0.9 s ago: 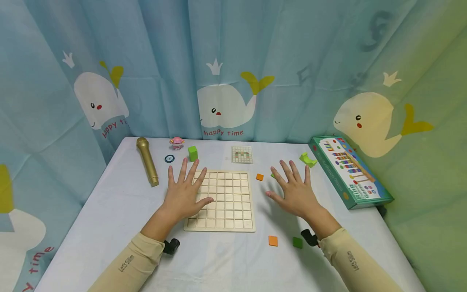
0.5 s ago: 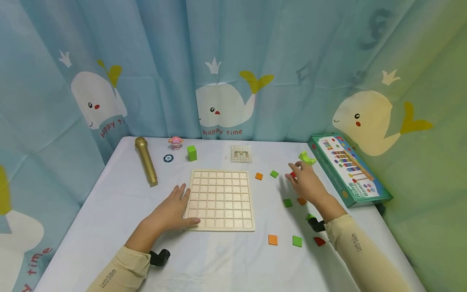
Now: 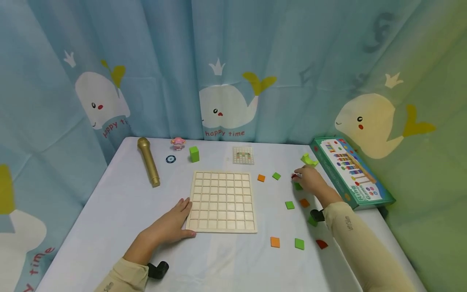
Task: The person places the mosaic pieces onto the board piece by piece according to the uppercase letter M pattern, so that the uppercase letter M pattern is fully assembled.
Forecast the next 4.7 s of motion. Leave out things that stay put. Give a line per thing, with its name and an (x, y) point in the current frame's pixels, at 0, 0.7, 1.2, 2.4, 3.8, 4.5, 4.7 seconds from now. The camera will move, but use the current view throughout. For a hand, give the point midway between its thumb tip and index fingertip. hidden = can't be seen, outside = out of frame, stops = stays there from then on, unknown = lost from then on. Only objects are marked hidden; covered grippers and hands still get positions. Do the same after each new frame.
red quarter-circle mosaic piece: (294, 176) (293, 175) (291, 170) (250, 172) (216, 184) (207, 188) (205, 189)
right hand: (303, 176) (301, 178) (297, 172) (258, 171) (225, 182) (216, 185) (215, 186)

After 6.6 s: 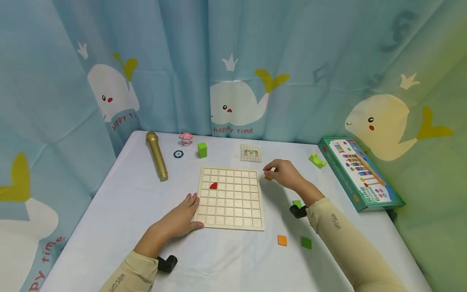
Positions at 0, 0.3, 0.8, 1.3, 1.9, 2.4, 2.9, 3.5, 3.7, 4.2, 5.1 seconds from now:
green square mosaic piece: (306, 187) (306, 187) (306, 187) (306, 186) (307, 185) (304, 185) (299, 180) (288, 177) (283, 176) (270, 175) (245, 177)
right hand: (273, 172) (288, 174) (306, 179) (315, 184) (315, 185) (314, 185) (309, 179) (298, 176) (293, 175) (281, 174) (255, 175)

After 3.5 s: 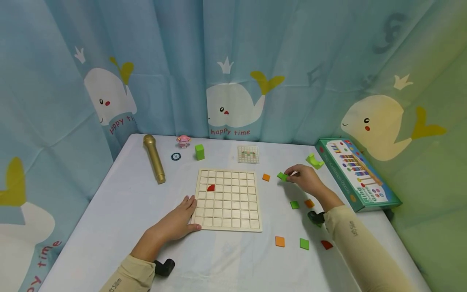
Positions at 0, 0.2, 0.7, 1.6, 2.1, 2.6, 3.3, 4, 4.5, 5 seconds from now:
green square mosaic piece: (285, 178) (280, 178) (267, 176) (242, 178) (232, 182) (224, 185) (219, 187) stops
right hand: (295, 177) (290, 176) (278, 175) (252, 177) (241, 180) (232, 183) (228, 185) (228, 187) (243, 184) (263, 184)

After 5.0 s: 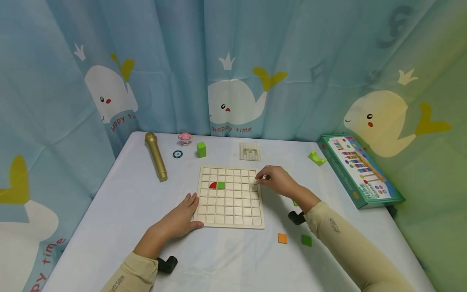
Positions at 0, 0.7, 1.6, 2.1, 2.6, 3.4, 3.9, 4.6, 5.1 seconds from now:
orange square mosaic piece: (312, 200) (312, 200) (312, 200) (312, 200) (315, 199) (303, 191) (292, 186) (275, 182) (267, 182)
right hand: (265, 182) (296, 185) (318, 196) (318, 199) (320, 201) (311, 189) (301, 185) (285, 181) (276, 180)

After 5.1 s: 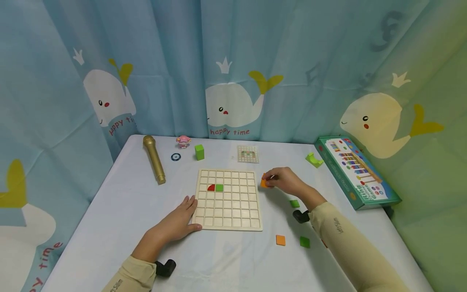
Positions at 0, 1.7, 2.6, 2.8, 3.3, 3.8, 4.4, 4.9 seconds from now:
orange square mosaic piece: (264, 183) (232, 187) (228, 188) stops
right hand: (273, 182) (241, 185) (236, 187) (236, 187) (240, 184) (255, 183) (282, 184) (302, 194)

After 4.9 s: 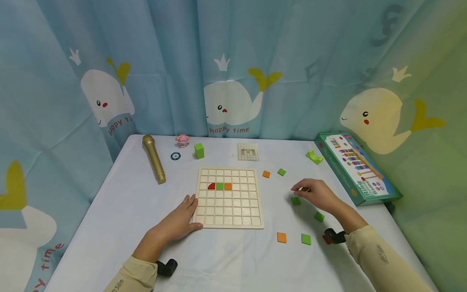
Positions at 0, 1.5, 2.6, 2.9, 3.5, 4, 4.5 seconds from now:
green square mosaic piece: (319, 217) (320, 215) (304, 206) (296, 200) (286, 195) (276, 191) (269, 187)
right hand: (303, 192) (326, 217) (313, 205) (305, 200) (294, 193) (285, 191) (279, 186)

